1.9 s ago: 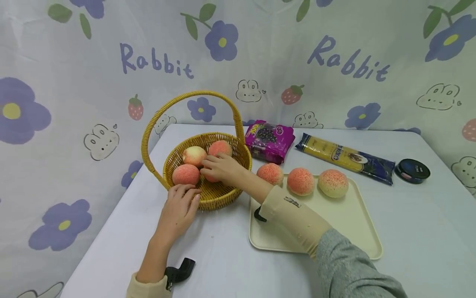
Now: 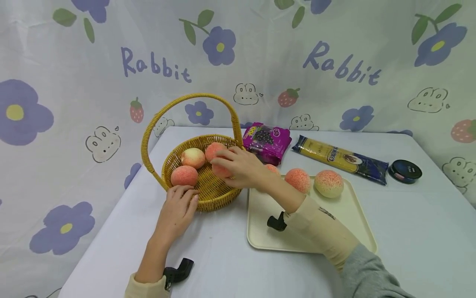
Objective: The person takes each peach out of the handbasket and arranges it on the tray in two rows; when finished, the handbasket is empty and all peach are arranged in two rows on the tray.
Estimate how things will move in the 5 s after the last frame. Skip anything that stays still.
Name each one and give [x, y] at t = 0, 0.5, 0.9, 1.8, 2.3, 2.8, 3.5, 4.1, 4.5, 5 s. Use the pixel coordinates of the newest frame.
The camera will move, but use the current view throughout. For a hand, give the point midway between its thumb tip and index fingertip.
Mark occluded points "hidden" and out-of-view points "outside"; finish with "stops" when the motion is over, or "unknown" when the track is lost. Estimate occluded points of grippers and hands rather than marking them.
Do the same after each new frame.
pink and yellow peach: [222, 166] [235, 167] [248, 176] [263, 200] [261, 206] stops
right hand: [212, 171] [225, 172] [239, 181] [253, 207] [252, 212] [252, 210] [243, 201] [233, 197] stops

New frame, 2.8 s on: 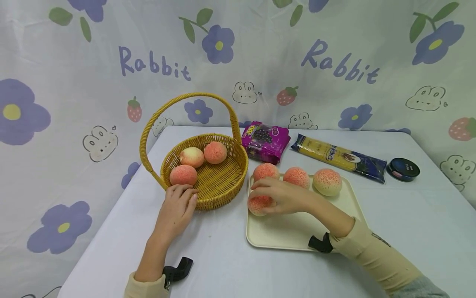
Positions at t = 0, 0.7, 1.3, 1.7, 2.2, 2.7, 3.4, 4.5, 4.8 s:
pink and yellow peach: [183, 175] [183, 175] [183, 175] [183, 175] [183, 175] hidden hidden [219, 176] [224, 175]
right hand: [251, 208] [242, 199] [232, 196] stops

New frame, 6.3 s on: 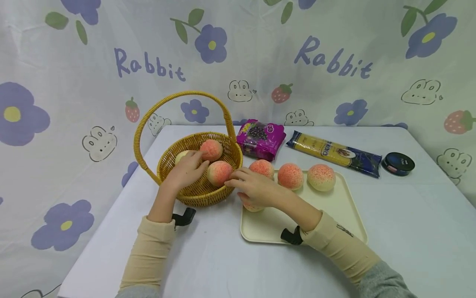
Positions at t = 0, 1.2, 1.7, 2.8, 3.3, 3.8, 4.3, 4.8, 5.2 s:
pale yellow peach with pink blush: [186, 161] [190, 161] [195, 168] [206, 183] [212, 183] [210, 182] [207, 183] stops
left hand: [202, 158] [191, 156] [196, 160] [208, 177] [214, 175] [211, 174] [200, 173] [192, 180] [191, 182]

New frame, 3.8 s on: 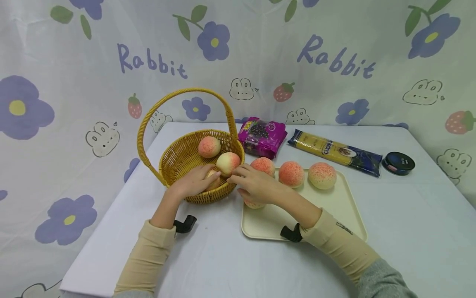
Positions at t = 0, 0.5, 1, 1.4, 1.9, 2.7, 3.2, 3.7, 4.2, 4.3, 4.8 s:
pink and yellow peach: [228, 164] [228, 164] [228, 164] [228, 164] [228, 164] [214, 164] [214, 161] [216, 160] stops
left hand: [213, 171] [202, 170] [194, 177] [193, 179] [193, 182] stops
right hand: [229, 188] [229, 188] [230, 187] [230, 187] [228, 177] [218, 160] [211, 160] [209, 167] [211, 172] stops

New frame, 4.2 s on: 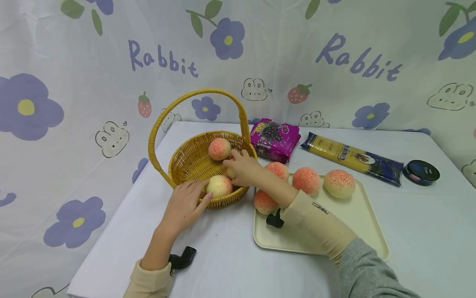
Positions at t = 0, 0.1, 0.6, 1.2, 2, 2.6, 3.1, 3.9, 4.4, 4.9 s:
pink and yellow peach: [235, 170] [235, 169] [236, 171] [235, 169] [239, 164] [248, 162] [268, 167] [294, 187] [295, 195] [298, 203]
right hand: [222, 176] [222, 175] [223, 177] [222, 175] [225, 168] [235, 169] [256, 173] [283, 191] [283, 201] [285, 208]

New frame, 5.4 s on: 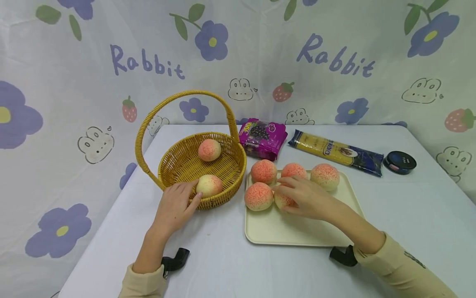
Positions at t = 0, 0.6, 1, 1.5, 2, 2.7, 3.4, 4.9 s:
pale yellow peach with pink blush: [210, 185] [210, 185] [210, 185] [210, 185] [206, 186] [206, 185] [209, 180] [213, 169]
right hand: [273, 200] [258, 194] [237, 193] [211, 187] [201, 183] [194, 188] [197, 184] [202, 176]

